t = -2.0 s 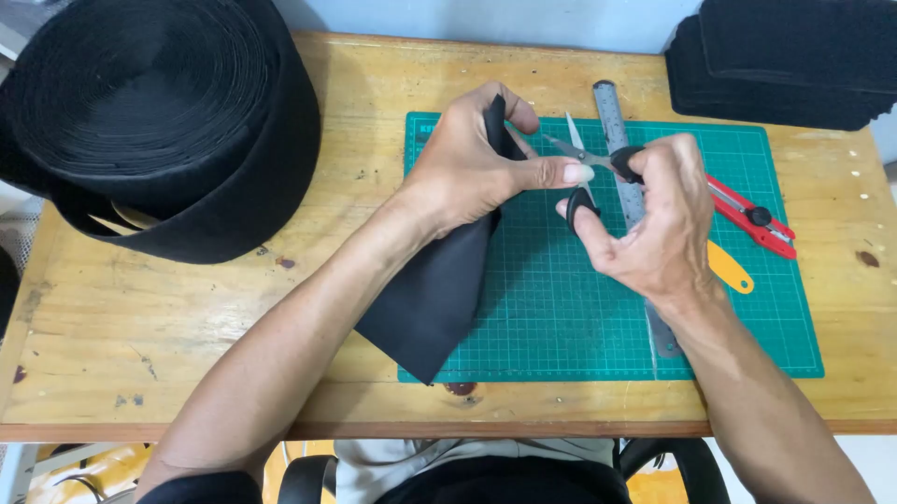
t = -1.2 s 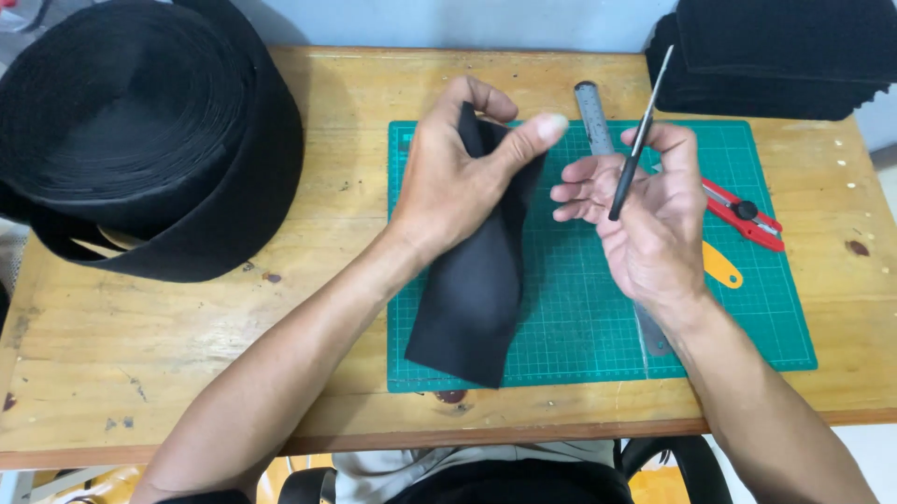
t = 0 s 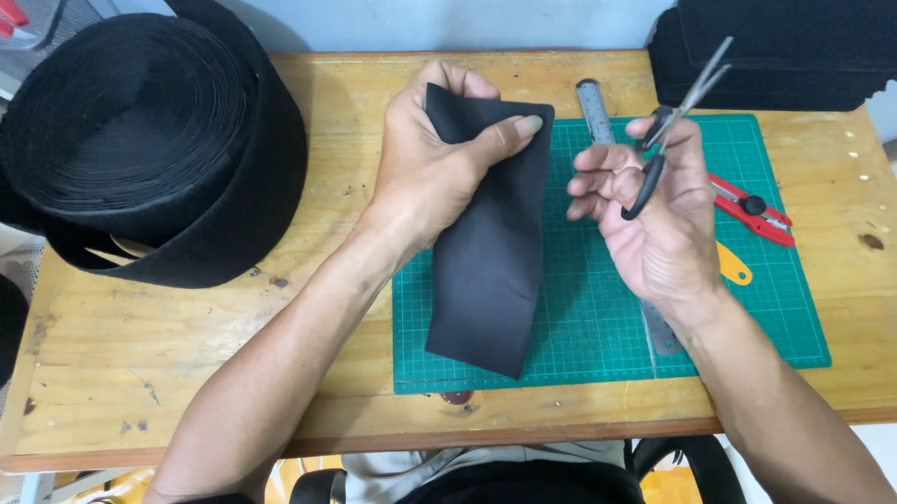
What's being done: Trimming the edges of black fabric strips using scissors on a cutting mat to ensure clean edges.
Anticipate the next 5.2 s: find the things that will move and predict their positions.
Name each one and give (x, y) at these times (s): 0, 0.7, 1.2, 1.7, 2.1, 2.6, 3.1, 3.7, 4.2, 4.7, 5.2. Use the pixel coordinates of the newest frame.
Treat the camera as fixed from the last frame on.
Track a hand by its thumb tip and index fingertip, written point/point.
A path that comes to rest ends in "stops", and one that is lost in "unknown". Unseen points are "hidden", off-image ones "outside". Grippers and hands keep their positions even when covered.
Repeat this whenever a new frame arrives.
black fabric strip: (491, 235) (500, 223) (519, 269) (491, 270) (500, 184) (494, 161) (424, 132) (396, 78) (435, 74) (429, 73) (427, 91)
black-handled scissors: (670, 123) (682, 109) (626, 147) (599, 153) (642, 129) (622, 139) (606, 147) (572, 183) (578, 180) (576, 189) (572, 184)
left hand: (532, 122)/(485, 107) (515, 104)/(472, 97) (589, 214)/(548, 169) (565, 196)/(540, 206) (617, 259)/(559, 261) (567, 173)/(543, 143) (571, 166)/(566, 169) (561, 131)/(528, 129) (559, 137)/(531, 139) (559, 141)/(534, 132) (561, 144)/(535, 150)
right hand: (618, 181)/(638, 137) (646, 152)/(671, 126) (598, 196)/(627, 150) (575, 210)/(614, 156) (606, 167)/(641, 141) (580, 174)/(630, 143) (572, 183)/(611, 154) (565, 225)/(541, 224) (581, 220)/(555, 233) (556, 227)/(559, 231) (563, 219)/(543, 230)

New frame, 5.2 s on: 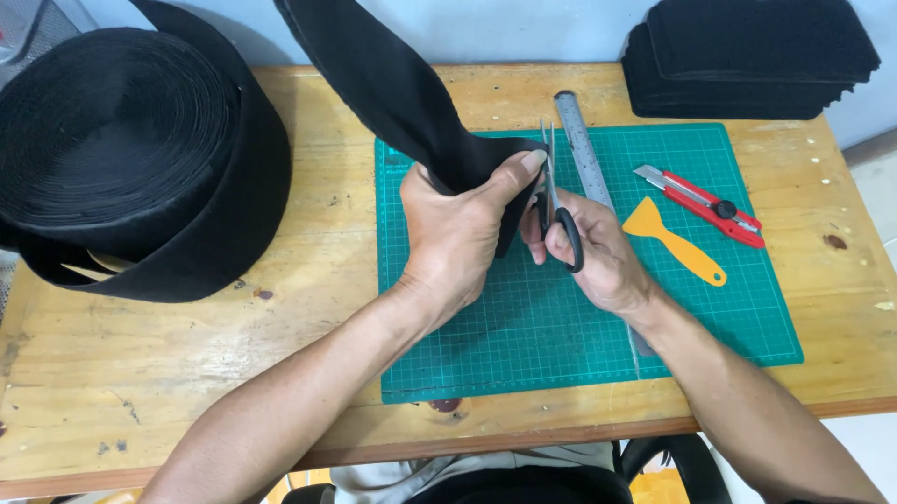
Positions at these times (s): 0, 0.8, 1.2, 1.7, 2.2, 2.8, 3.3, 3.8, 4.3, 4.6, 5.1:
black fabric strip: (409, 105) (402, 109) (404, 110) (406, 113) (407, 112) (416, 113) (426, 110) (431, 106) (438, 103) (448, 103) (452, 96)
left hand: (540, 155)/(515, 161) (535, 160)/(521, 176) (538, 162)/(523, 181) (535, 158)/(520, 179) (534, 158)/(520, 175) (536, 162)/(523, 182) (539, 167)/(529, 187) (535, 168)/(526, 186) (538, 168)/(533, 186) (531, 167)/(529, 186) (529, 165)/(512, 168)

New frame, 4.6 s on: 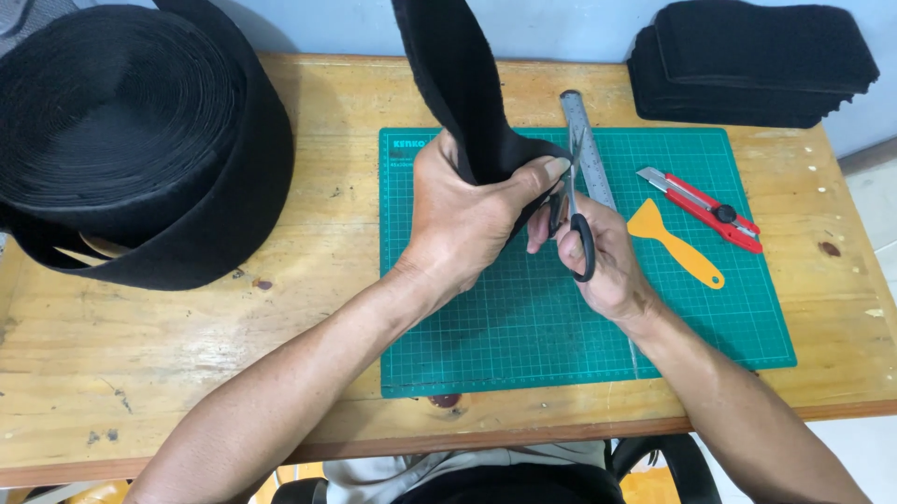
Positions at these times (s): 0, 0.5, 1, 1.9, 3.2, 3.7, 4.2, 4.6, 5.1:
black-handled scissors: (572, 196) (567, 194) (560, 196) (551, 198) (548, 199) (547, 202) (543, 205) (557, 193) (641, 135)
left hand: (545, 163)/(543, 182) (544, 161)/(527, 163) (551, 164)/(521, 150) (535, 169)/(496, 153) (535, 170)/(509, 150) (528, 173)/(498, 153) (525, 174)/(492, 152) (517, 156)/(480, 137) (520, 150)/(503, 146)
right hand: (567, 234)/(536, 239) (565, 233)/(536, 243) (558, 237)/(542, 251) (558, 242)/(541, 254) (553, 243)/(536, 260) (558, 247)/(537, 261) (550, 249)/(531, 263) (555, 236)/(550, 256) (587, 179)/(599, 158)

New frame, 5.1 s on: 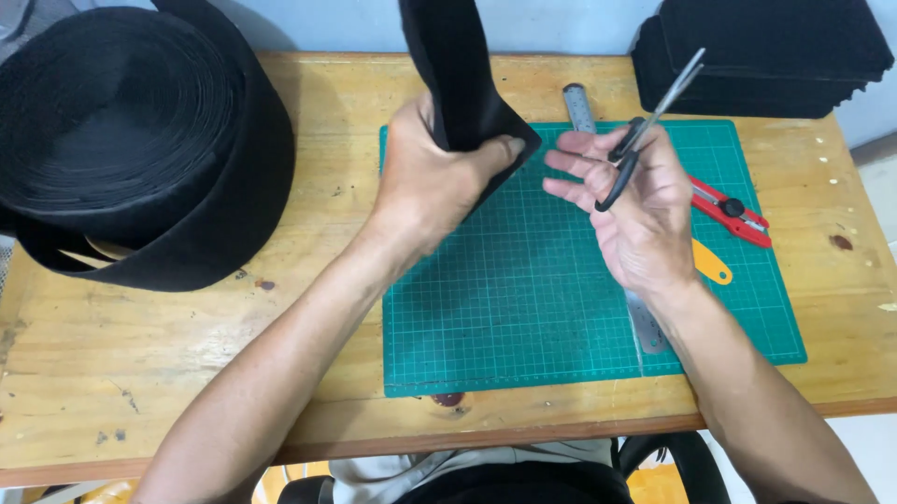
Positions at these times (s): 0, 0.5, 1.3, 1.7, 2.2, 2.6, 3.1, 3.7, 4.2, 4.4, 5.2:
black fabric strip: (458, 73) (398, 81) (362, 93) (351, 84) (380, 82) (385, 82) (393, 80) (416, 75) (434, 73) (443, 72) (450, 75)
black-handled scissors: (645, 126) (673, 99) (560, 166) (538, 178) (539, 174) (542, 173) (541, 173) (554, 170) (548, 174) stops
left hand: (520, 143)/(503, 139) (508, 102)/(490, 106) (541, 123)/(498, 123) (531, 133)/(494, 140) (530, 131)/(511, 157) (529, 131)/(510, 154) (528, 126)/(503, 138) (525, 127)/(494, 130) (532, 131)/(503, 127) (537, 131)/(512, 125) (535, 135)/(503, 125)
right hand: (589, 172)/(602, 150) (638, 142)/(649, 139) (543, 194)/(521, 219) (523, 207)/(512, 237) (521, 204)/(503, 230) (531, 207)/(513, 229) (533, 205)/(518, 236) (551, 201)/(524, 230) (541, 208)/(522, 238) (548, 208)/(522, 238) (549, 215)/(527, 244)

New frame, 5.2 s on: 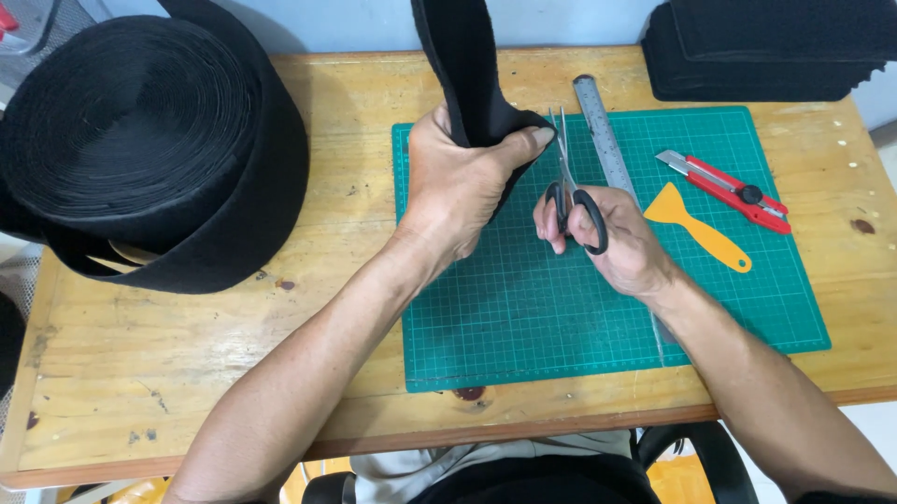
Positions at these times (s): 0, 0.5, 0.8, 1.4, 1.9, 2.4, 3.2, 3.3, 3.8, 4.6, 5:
black fabric strip: (467, 73) (470, 75) (470, 77) (474, 78) (476, 79) (479, 82) (481, 85) (480, 85) (449, 71) (522, 83) (443, 118)
black-handled scissors: (566, 174) (564, 176) (562, 176) (562, 177) (562, 179) (561, 181) (559, 187) (558, 188) (573, 172) (643, 114) (730, 96)
left hand: (553, 129)/(520, 120) (548, 136)/(528, 134) (547, 135)/(519, 137) (548, 135)/(520, 140) (547, 140)/(520, 134) (547, 147)/(508, 138) (538, 157)/(498, 142) (536, 156)/(504, 144) (526, 111)/(493, 117) (596, 180)/(568, 165) (572, 148)/(541, 146)
right hand: (568, 209)/(546, 239) (561, 219)/(548, 238) (561, 221)/(547, 237) (559, 218)/(548, 238) (560, 221)/(548, 240) (557, 226)/(559, 244) (561, 228)/(564, 249) (560, 233)/(564, 250) (569, 218)/(579, 242) (605, 163)/(648, 131) (686, 111)/(694, 119)

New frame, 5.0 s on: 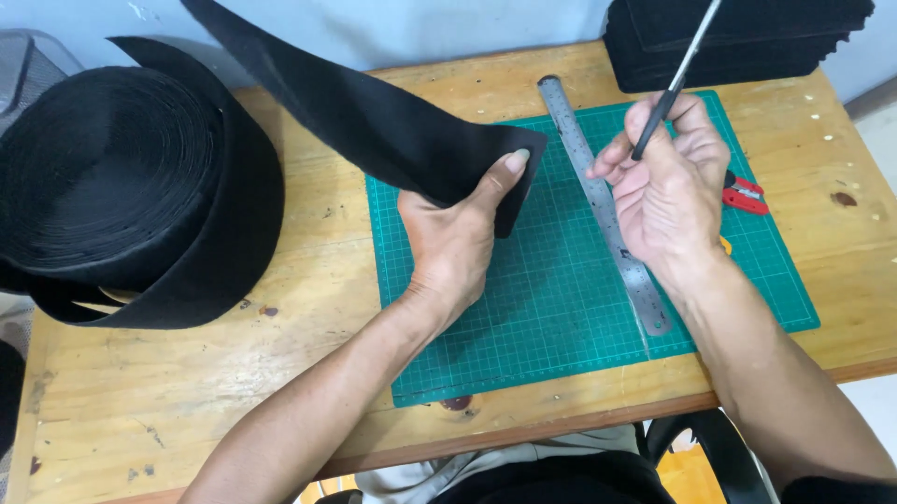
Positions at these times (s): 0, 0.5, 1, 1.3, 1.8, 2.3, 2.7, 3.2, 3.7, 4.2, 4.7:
black fabric strip: (392, 137) (422, 149) (440, 147) (469, 156) (434, 255) (414, 241) (420, 246) (421, 247) (422, 250) (426, 253) (416, 255)
black-handled scissors: (674, 87) (630, 101) (655, 86) (653, 81) (557, 153) (520, 192) (516, 192) (516, 193) (517, 191) (519, 197) (512, 204)
left hand: (521, 153)/(493, 154) (483, 136)/(439, 118) (498, 139)/(480, 143) (627, 305)/(592, 324) (503, 177)/(495, 193) (474, 155)/(471, 171) (481, 157)/(483, 173) (480, 159)/(487, 169) (486, 159)/(488, 177) (488, 168)/(497, 176) (478, 177)/(485, 187)
right hand: (633, 105)/(643, 111) (576, 154)/(617, 122) (598, 129)/(634, 110) (596, 137)/(647, 109) (528, 207)/(550, 166) (533, 218)/(536, 244) (517, 229)/(512, 245) (523, 233)/(525, 253) (524, 230)/(520, 252) (537, 234)/(516, 248) (536, 231)/(540, 255)

